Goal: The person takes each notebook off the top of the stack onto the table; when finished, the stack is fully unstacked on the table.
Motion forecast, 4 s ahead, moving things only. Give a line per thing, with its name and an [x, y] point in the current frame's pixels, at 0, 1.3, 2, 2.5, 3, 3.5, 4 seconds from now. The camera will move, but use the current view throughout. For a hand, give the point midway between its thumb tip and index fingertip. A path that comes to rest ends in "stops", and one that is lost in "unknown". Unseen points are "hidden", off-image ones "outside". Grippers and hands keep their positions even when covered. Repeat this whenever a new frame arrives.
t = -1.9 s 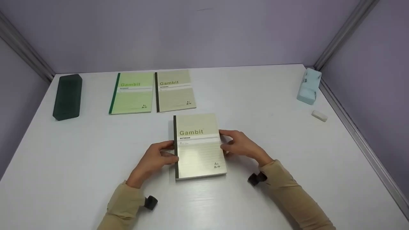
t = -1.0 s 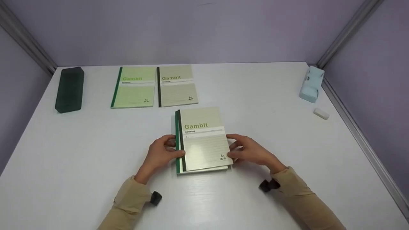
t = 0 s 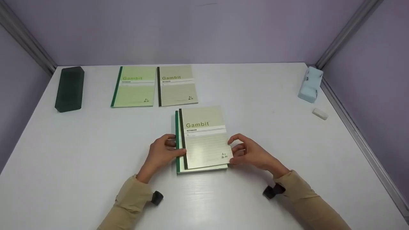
beige Gambit notebook with dark spine: [206, 137] [207, 135] [207, 130] [212, 115] [221, 85] [223, 78] [220, 78]
right hand: [230, 152] [232, 152] [233, 139] [235, 118] [241, 91] [239, 81] [237, 83]

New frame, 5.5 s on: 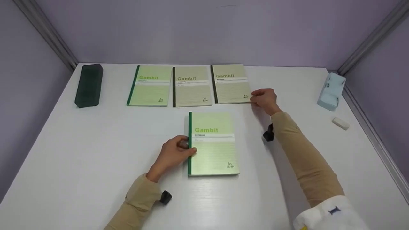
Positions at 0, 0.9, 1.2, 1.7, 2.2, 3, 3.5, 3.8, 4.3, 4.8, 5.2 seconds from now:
green Gambit notebook with green spine: [212, 142] [212, 142] [212, 142] [212, 142] [212, 142] [216, 142] [218, 142] [217, 142] [216, 140] [222, 130] [238, 115]
right hand: [251, 97] [247, 119] [241, 133] [234, 148] [234, 152] [237, 158] [241, 161] [241, 162] [240, 160] [248, 140] [259, 121]

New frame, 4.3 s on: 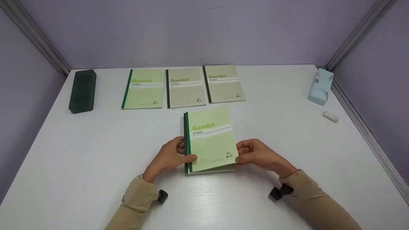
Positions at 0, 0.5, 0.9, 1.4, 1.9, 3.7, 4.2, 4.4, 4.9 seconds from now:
green Gambit notebook with green spine: [212, 139] [216, 128] [231, 112] [254, 84] [270, 83] [263, 85] stops
right hand: [235, 156] [242, 136] [252, 117] [272, 95] [285, 91] [274, 100] [233, 138] [229, 141] [229, 141]

